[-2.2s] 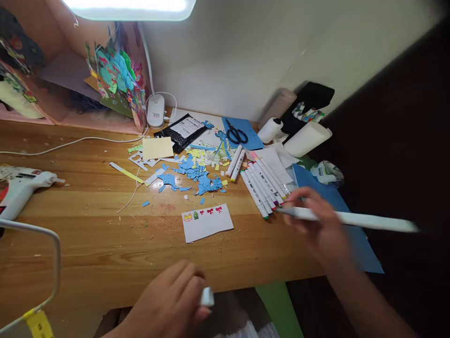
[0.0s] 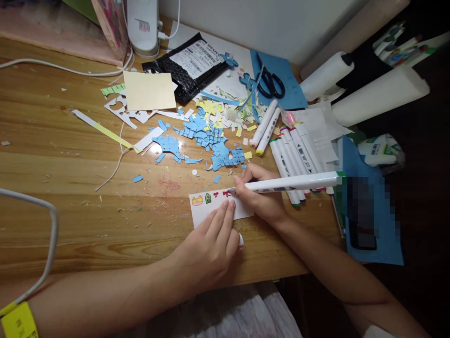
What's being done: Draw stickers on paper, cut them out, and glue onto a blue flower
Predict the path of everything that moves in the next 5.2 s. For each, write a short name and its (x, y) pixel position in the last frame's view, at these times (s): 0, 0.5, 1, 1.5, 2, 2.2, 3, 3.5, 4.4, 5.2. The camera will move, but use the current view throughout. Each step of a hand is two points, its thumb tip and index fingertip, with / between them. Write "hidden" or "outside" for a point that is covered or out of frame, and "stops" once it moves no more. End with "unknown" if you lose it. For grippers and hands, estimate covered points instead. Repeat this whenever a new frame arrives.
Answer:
right hand: (233, 179)/(248, 190) (233, 179)/(248, 191) (234, 179)/(250, 190) (234, 181)/(250, 192) (232, 181)/(247, 192) (230, 181)/(245, 193) (225, 185)/(240, 193) (224, 187)/(239, 195) (231, 185)/(246, 193) (229, 185)/(244, 194)

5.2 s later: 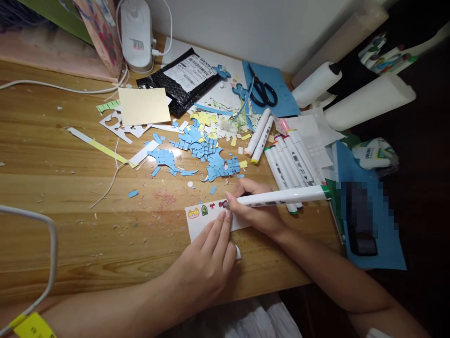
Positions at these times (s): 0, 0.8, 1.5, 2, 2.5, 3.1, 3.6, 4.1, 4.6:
white marker with green end: (278, 197) (278, 196) (280, 194) (279, 195) (281, 195) (279, 195) (288, 191) (284, 207) (277, 209)
right hand: (225, 197)/(240, 205) (226, 198)/(243, 207) (228, 197)/(244, 205) (228, 197)/(245, 206) (229, 194)/(246, 203) (228, 196)/(245, 205) (236, 189)/(252, 201) (236, 197)/(242, 191) (226, 201)/(238, 213)

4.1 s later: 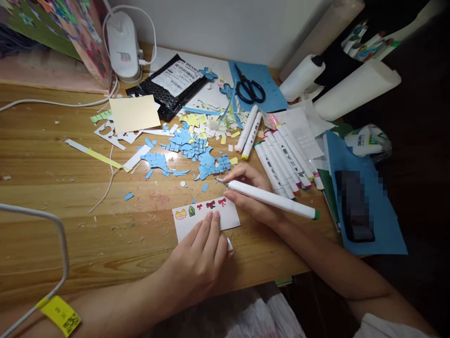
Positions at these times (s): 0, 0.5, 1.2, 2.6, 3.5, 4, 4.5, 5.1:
white marker with green end: (269, 198) (264, 201) (263, 201) (270, 186) (268, 189) (269, 187) stops
right hand: (224, 193)/(230, 187) (216, 198)/(229, 207) (216, 197)/(227, 207) (223, 188)/(239, 198) (225, 187)/(240, 198) (225, 189)/(240, 199) (223, 189)/(238, 200) (226, 187)/(242, 197)

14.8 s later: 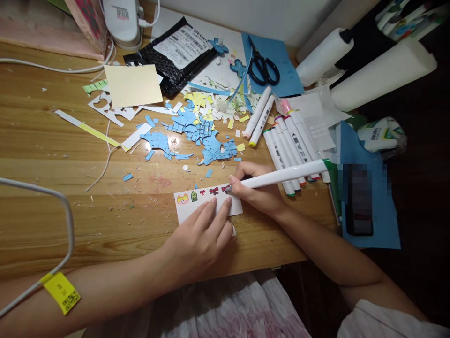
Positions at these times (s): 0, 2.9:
left hand: (227, 237)/(225, 225) (184, 215)/(182, 202)

